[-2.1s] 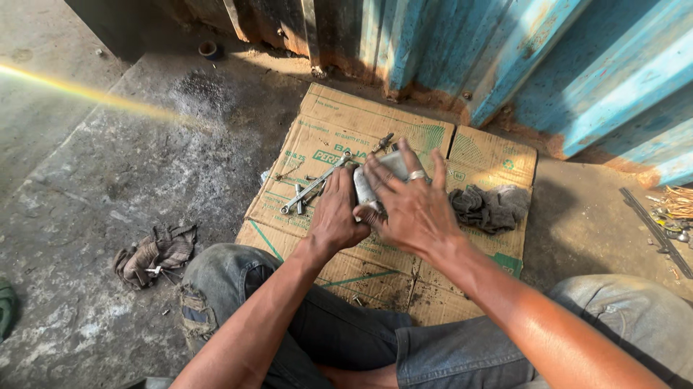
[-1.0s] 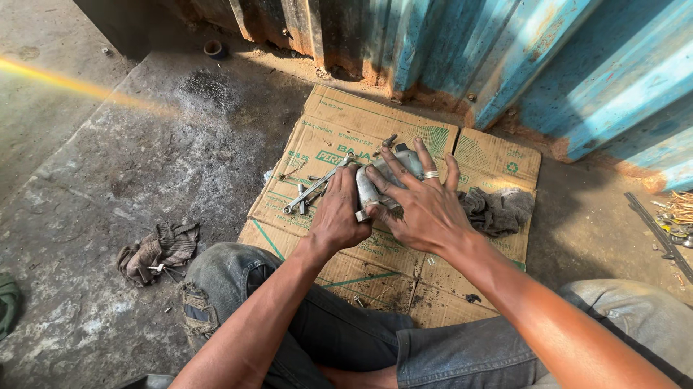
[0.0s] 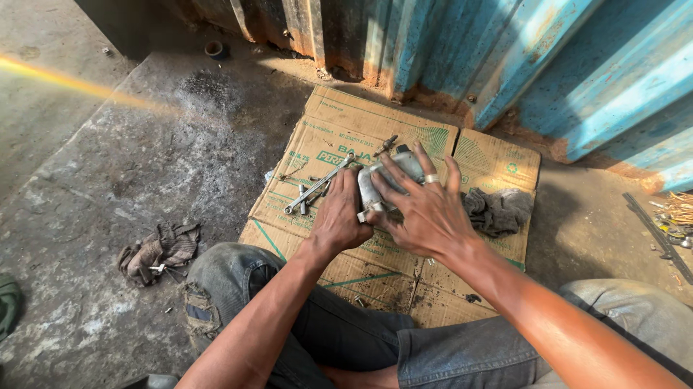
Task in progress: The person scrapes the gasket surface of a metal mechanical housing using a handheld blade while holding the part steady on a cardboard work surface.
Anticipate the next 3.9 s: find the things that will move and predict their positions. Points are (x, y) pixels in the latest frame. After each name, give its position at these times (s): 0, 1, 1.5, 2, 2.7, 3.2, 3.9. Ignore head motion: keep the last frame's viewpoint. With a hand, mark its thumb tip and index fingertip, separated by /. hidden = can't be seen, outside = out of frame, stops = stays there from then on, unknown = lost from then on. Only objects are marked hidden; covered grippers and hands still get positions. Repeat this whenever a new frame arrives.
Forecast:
silver metal housing: (386, 182) (388, 193) (387, 187) (386, 189) (385, 190) (386, 198) (387, 205)
left hand: (367, 218)/(356, 168) (369, 222)/(361, 175) (369, 220)/(359, 171) (369, 226)/(359, 173) (364, 229)/(357, 176) (368, 231)/(357, 175) (362, 241)/(360, 186)
right hand: (370, 224)/(373, 182) (361, 222)/(376, 168) (357, 205)/(373, 157) (360, 213)/(371, 163) (360, 209)/(372, 159) (368, 197)/(371, 170) (376, 198)/(374, 185)

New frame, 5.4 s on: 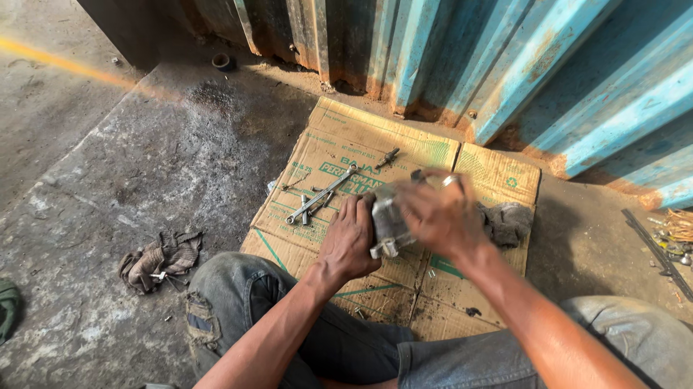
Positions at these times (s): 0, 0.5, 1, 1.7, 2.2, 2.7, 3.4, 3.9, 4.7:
silver metal housing: (394, 219) (385, 209) (397, 222) (381, 210) stops
small dark abrasive piece: hidden (423, 184) (442, 176) (434, 183) (416, 182) (417, 182) (418, 180) (416, 174) (417, 174)
left hand: (374, 254)/(368, 194) (408, 249)/(355, 219) (401, 263)/(396, 179) (413, 253)/(385, 171) (427, 239)/(388, 193) (417, 229)/(391, 201) (419, 223)/(391, 189) (432, 237)/(399, 180) (428, 240)/(394, 183)
right hand: (401, 200)/(399, 188) (430, 184)/(432, 177) (447, 177)/(456, 182) (432, 187)/(437, 166) (412, 184)/(418, 183) (416, 183)/(420, 182) (414, 183)/(423, 182) (413, 176)/(416, 175) (417, 179)/(423, 177)

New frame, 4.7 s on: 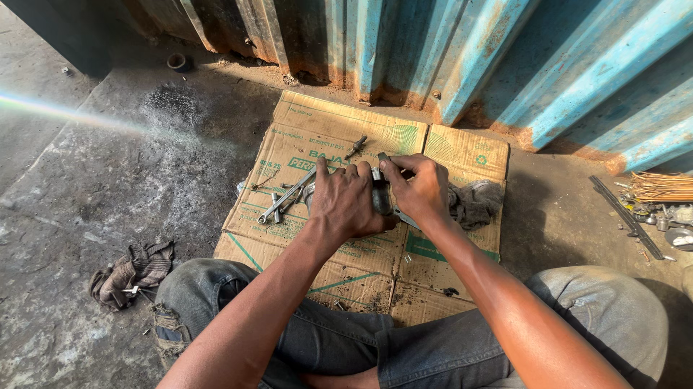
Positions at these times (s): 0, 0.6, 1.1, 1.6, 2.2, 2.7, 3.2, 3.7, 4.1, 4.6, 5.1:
small dark abrasive piece: (383, 160) (378, 153) (386, 156) (381, 154) (382, 155) (403, 150) (392, 161) stops
left hand: (398, 225)/(361, 172) (396, 215)/(364, 172) (399, 215)/(359, 164) (397, 214)/(359, 175) (400, 215)/(355, 166) (400, 217)/(354, 169) (400, 217)/(359, 181) (399, 220)/(359, 182) (402, 221)/(360, 182) (401, 219)/(371, 186) (401, 219)/(358, 181)
right hand: (383, 165)/(389, 163) (383, 156)/(385, 156) (387, 161)/(389, 162) (384, 157)/(386, 160) (383, 160)/(386, 160) (400, 157)/(404, 154) (392, 167)/(396, 167) stops

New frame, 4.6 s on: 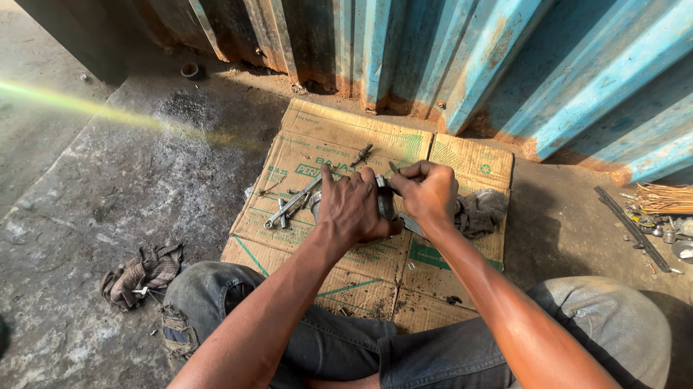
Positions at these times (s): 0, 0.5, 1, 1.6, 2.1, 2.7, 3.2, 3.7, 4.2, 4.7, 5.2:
silver metal housing: (357, 201) (357, 204) (359, 206) (361, 207) (358, 204) (357, 202) (358, 207) (359, 203) (359, 204) (365, 221) (361, 234)
small dark abrasive piece: (394, 169) (393, 172) (413, 153) (411, 156) (393, 165) (391, 169) (394, 161) (413, 176) hidden hidden hidden
left hand: (404, 228)/(374, 196) (404, 229)/(362, 191) (403, 232)/(361, 187) (409, 232)/(362, 188) (407, 228)/(364, 184) (400, 223)/(365, 188) (406, 230)/(364, 187) (407, 225)/(364, 179) (406, 223)/(351, 172) (411, 214)/(365, 175) (401, 224)/(392, 195)
right hand: (395, 178)/(402, 179) (396, 177)/(401, 176) (406, 165)/(407, 164) (407, 169)/(411, 171) (391, 173)/(400, 173) (394, 177)/(403, 181) (393, 170)/(401, 173) (411, 166)/(407, 153) (443, 224)/(432, 225) (417, 229)/(423, 230) (411, 228)/(413, 223)

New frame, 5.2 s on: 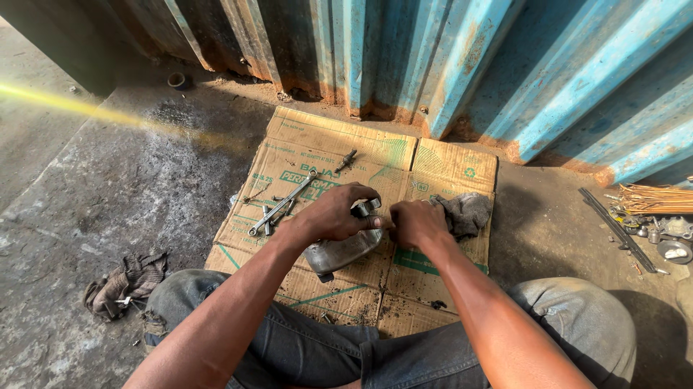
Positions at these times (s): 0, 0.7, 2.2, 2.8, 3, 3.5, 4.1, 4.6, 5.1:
silver metal housing: (344, 238) (349, 227) (357, 227) (364, 235) (362, 238) (360, 232) (354, 227) (359, 230) (361, 234)
long flat steel blade: hidden (380, 167) (370, 189) (381, 193) (382, 195) (378, 197) (361, 192) stops
left hand: (382, 227)/(374, 198) (375, 205)/(348, 185) (388, 202)/(359, 189) (402, 224)/(380, 193) (402, 229)/(378, 195) (395, 215)/(365, 200) (358, 196)/(350, 187) (384, 206)/(356, 199) (377, 210)/(358, 195)
right hand: (396, 231)/(398, 226) (383, 156)/(390, 146) (372, 179)/(374, 177) (381, 183)/(384, 191) (381, 186)/(387, 193) (381, 192)/(383, 195) (359, 207)/(360, 202) (373, 194)/(370, 201) (376, 193)/(378, 199)

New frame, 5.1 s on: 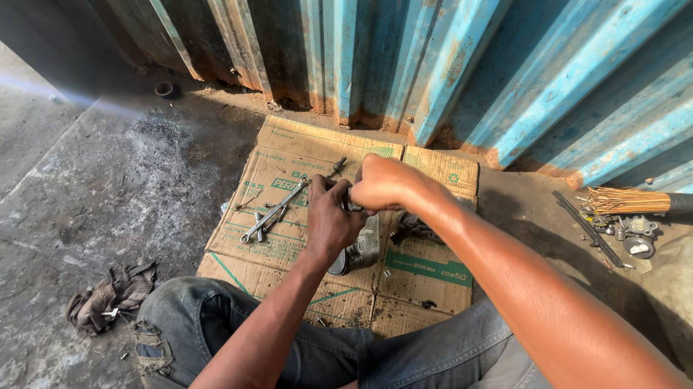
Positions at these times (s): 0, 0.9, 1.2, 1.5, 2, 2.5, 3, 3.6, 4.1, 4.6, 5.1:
silver metal housing: (355, 234) (343, 226) (352, 233) (343, 229) (345, 233) (342, 231) (348, 235) (349, 231) (349, 229) (344, 230) (342, 227)
long flat steel blade: (354, 194) hidden hidden hidden hidden (349, 197) (345, 204) (355, 200) (356, 199) (356, 212) (352, 210)
left hand: (370, 211)/(352, 196) (345, 199)/(336, 187) (368, 206)/(351, 190) (345, 200)/(336, 190) (354, 203)/(338, 190) (347, 204)/(338, 189) (356, 216)/(339, 197) (351, 209)/(343, 192) (346, 206)/(338, 194) (346, 202)/(340, 193) (343, 200)/(333, 194)
right hand: (370, 194)/(372, 200) (348, 208)/(354, 204) (353, 189)/(362, 186) (348, 208)/(350, 206) (352, 208)/(357, 211) (351, 213)/(350, 208) (357, 204)/(356, 206) (357, 207)/(357, 203) (351, 212)/(353, 206) (343, 210)/(344, 201) (336, 208)/(339, 196)

